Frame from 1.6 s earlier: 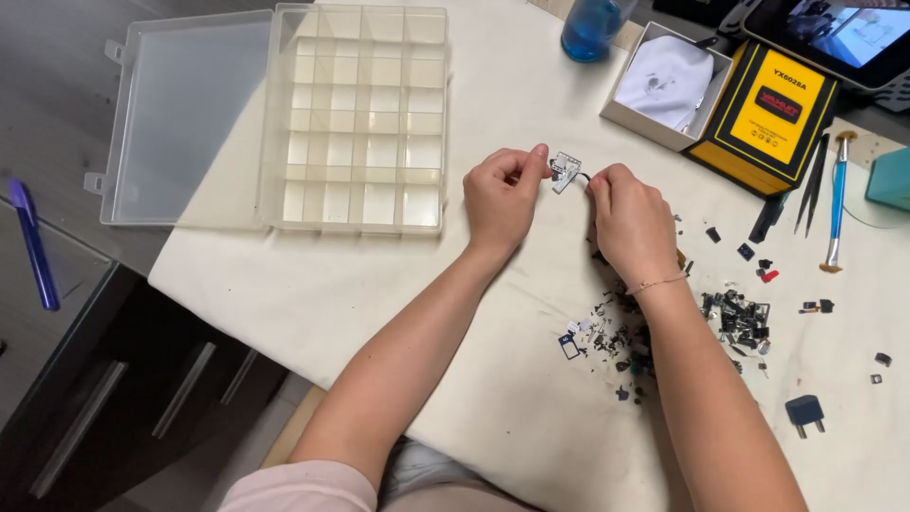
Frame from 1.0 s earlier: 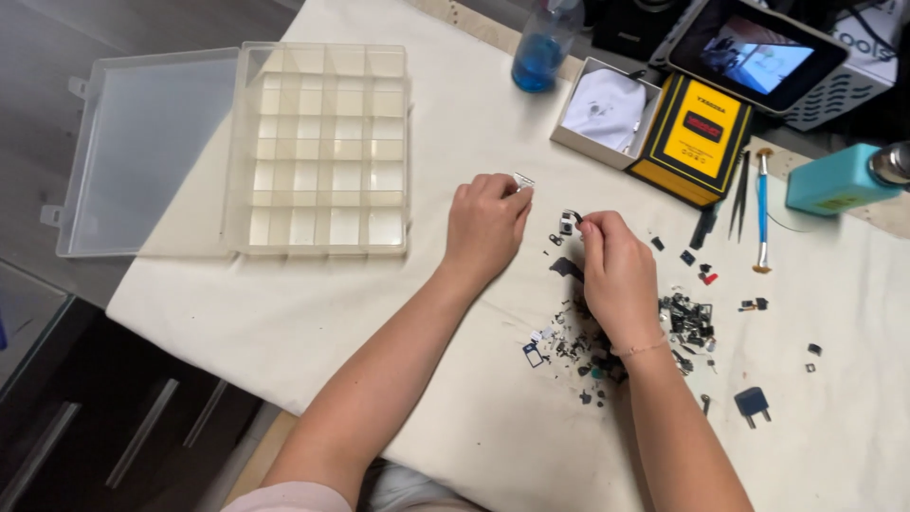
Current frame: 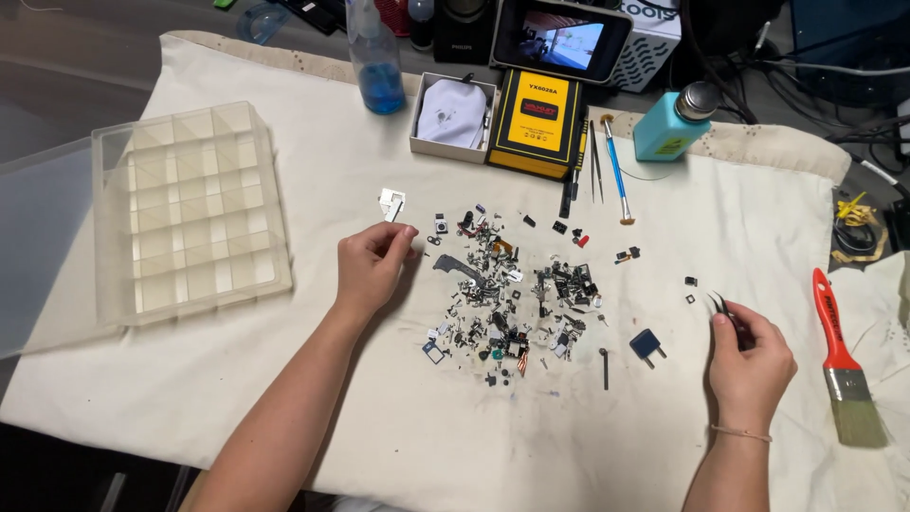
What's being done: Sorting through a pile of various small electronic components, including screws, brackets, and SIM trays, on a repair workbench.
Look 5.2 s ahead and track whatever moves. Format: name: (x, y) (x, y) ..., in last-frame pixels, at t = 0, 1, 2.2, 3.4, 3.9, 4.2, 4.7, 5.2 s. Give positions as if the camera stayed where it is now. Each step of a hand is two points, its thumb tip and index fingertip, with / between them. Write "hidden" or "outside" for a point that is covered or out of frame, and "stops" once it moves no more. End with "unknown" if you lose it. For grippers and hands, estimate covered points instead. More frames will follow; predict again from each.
curved black tweezers: (731, 316) (727, 316) (631, 323) (600, 314) (553, 299) (541, 290) (549, 320) (570, 343)
long dark gray plastic bracket: (456, 266) (456, 266) (456, 266) (456, 266) (461, 277) (465, 283) (451, 268) (428, 271)
left hand: (409, 231)/(416, 239) (407, 227)/(414, 238) (407, 226)/(416, 234) (410, 227)/(420, 236) (475, 300)/(475, 260) (473, 294)/(457, 281) (442, 273)/(453, 259) (507, 350)/(510, 283)
right hand: (724, 319)/(727, 307) (724, 314)/(726, 304) (624, 320)/(622, 306) (590, 309)/(586, 296) (548, 301)/(543, 290) (541, 294)/(537, 278) (537, 322)/(529, 311) (555, 347)/(545, 334)

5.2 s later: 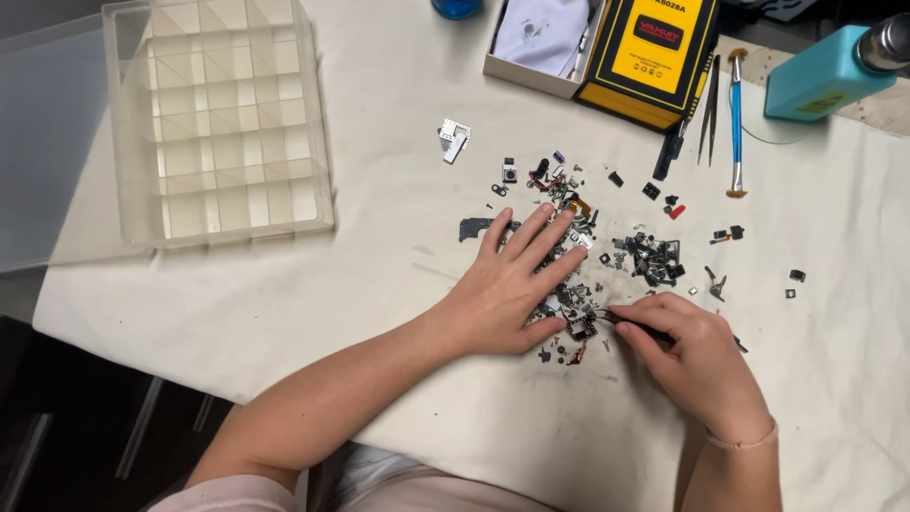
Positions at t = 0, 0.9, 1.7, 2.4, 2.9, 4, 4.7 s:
curved black tweezers: (640, 327) (628, 330) (659, 325) (468, 150) (596, 120) (637, 197) (636, 204)
perforated square metal frame: hidden (581, 328) (594, 311) (431, 143) (433, 135) (429, 144) (429, 144)
orange flex cable: (579, 208) (579, 208) (579, 208) (579, 208) (579, 208) (598, 194) (608, 194)
left hand: (565, 324)/(583, 250) (567, 337)/(558, 319) (584, 324)/(578, 298) (372, 157)/(396, 154) (419, 162)/(448, 172) (453, 179)/(457, 206) (450, 182)/(463, 205)
right hand: (622, 328)/(610, 312) (615, 332)/(606, 332) (634, 321)/(625, 316) (464, 153)/(460, 146) (589, 125)/(588, 107) (628, 200)/(623, 184) (617, 208)/(614, 193)

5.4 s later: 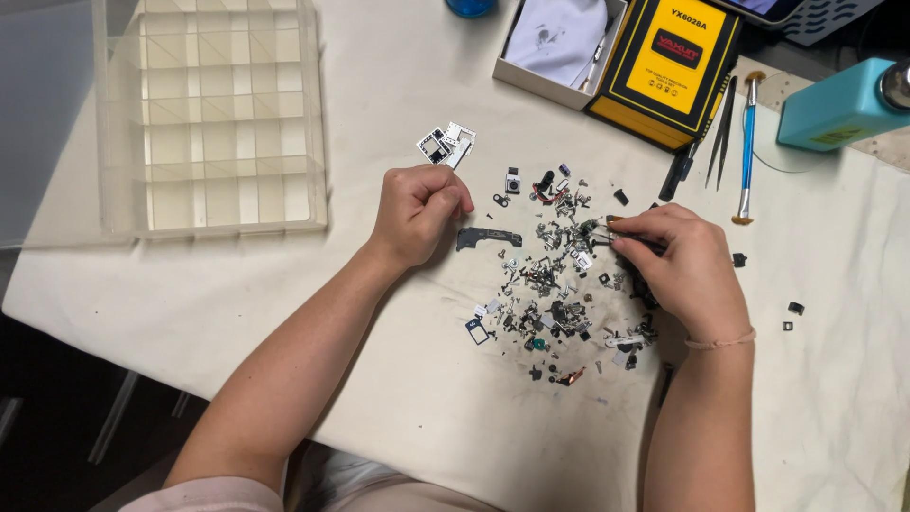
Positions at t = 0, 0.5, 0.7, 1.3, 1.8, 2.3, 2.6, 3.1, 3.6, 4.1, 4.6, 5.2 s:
curved black tweezers: (628, 238) (619, 226) (617, 224) (614, 224) (651, 213) (463, 137) (458, 127) (640, 238) (652, 291) (616, 286) stops
small gray metal bracket: hidden hidden hidden (598, 219) (623, 198) (436, 129) (435, 124) (432, 117) stops
left hand: (456, 190)/(465, 215) (456, 190)/(469, 214) (456, 188)/(469, 213) (455, 187)/(468, 212) (454, 189)/(464, 213) (377, 142)/(396, 174) (383, 144)/(400, 173) (403, 150)/(412, 180) (421, 169)/(426, 193) (431, 174)/(433, 197) stops
right hand: (618, 241)/(614, 223) (624, 232)/(614, 219) (626, 230)/(617, 218) (612, 227)/(608, 218) (635, 205)/(633, 196) (466, 142)/(463, 133) (461, 130)/(460, 123) (629, 233)/(632, 214) (635, 284)/(634, 269) (602, 276)/(603, 259) stops

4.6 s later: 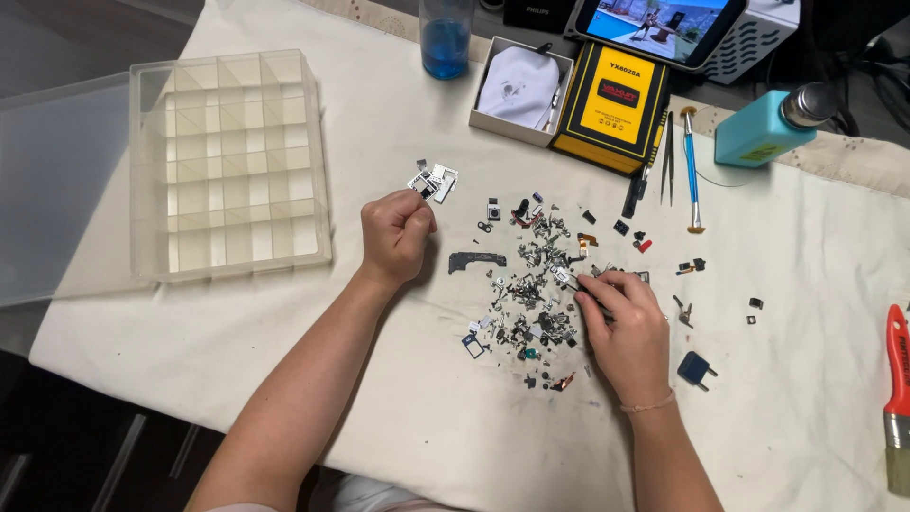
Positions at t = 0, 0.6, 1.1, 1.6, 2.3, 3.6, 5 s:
curved black tweezers: (591, 296) (592, 299) (594, 300) (594, 299) (593, 299) (605, 313) (591, 308)
small white labeled plate: (563, 276) (564, 278) (564, 279) (562, 276) (563, 277) (585, 271) (585, 271)
left hand: (425, 212)/(429, 231) (425, 212)/(430, 231) (427, 212)/(430, 233) (426, 212)/(430, 231) (426, 213)/(430, 232) (474, 249)/(476, 241) (557, 317)/(554, 297)
right hand: (582, 292)/(580, 278) (581, 294)/(579, 279) (581, 295)/(580, 279) (580, 293)/(580, 279) (580, 294)/(580, 279) (582, 310)/(584, 295) (570, 304)/(576, 297)

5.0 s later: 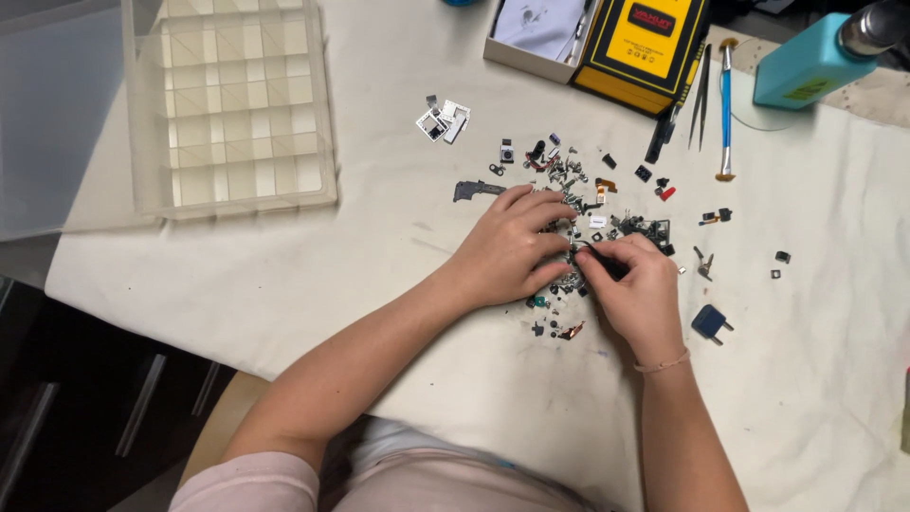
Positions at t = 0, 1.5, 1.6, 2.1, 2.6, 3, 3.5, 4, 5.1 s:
curved black tweezers: (604, 260) (628, 251) (626, 256) (627, 266) (624, 260) (619, 263) (627, 256) (611, 266) (778, 241)
small black oblong module: hidden (598, 244) (596, 247) (594, 252) (589, 248) (589, 252) (596, 243) (593, 250) (759, 228)
left hand: (568, 268)/(565, 248) (589, 256)/(598, 234) (589, 254)/(596, 237) (587, 260)/(586, 252) (577, 251)/(588, 240) (578, 258)/(586, 247) (569, 253)/(586, 243) (576, 252)/(584, 228) (540, 205)/(526, 197)
right hand: (582, 256)/(589, 249) (600, 246)/(600, 242) (598, 249)/(598, 247) (591, 262)/(596, 253) (594, 263)/(591, 252) (589, 259)/(593, 249) (605, 252)/(600, 247) (582, 259)/(585, 241) (751, 238)/(766, 226)

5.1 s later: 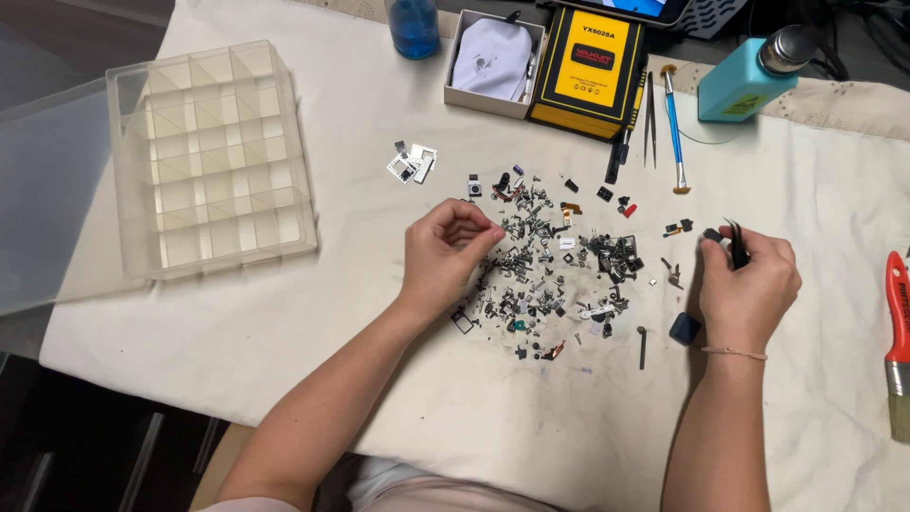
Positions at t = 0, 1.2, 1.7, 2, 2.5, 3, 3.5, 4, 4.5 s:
curved black tweezers: (737, 245) (626, 204) (631, 203) (620, 189) (443, 150) (589, 211) (674, 262) (666, 269) (647, 285)
small black square cover: (604, 193) (604, 193) (600, 195) (579, 174) (413, 151) stops
left hand: (504, 233)/(489, 227) (432, 200)/(431, 198) (427, 193)/(423, 191) (404, 174)/(395, 170) (376, 158)/(363, 148) (398, 167)/(385, 150) (449, 224)/(428, 204) (445, 217)/(435, 179) (535, 322)/(548, 278)
right hand: (711, 244)/(724, 231) (629, 208)/(623, 200) (634, 204)/(627, 194) (612, 186)/(603, 172) (444, 152)/(436, 146) (578, 209)/(576, 186) (669, 254)/(667, 237) (660, 262)/(656, 246) (630, 279)/(624, 260)

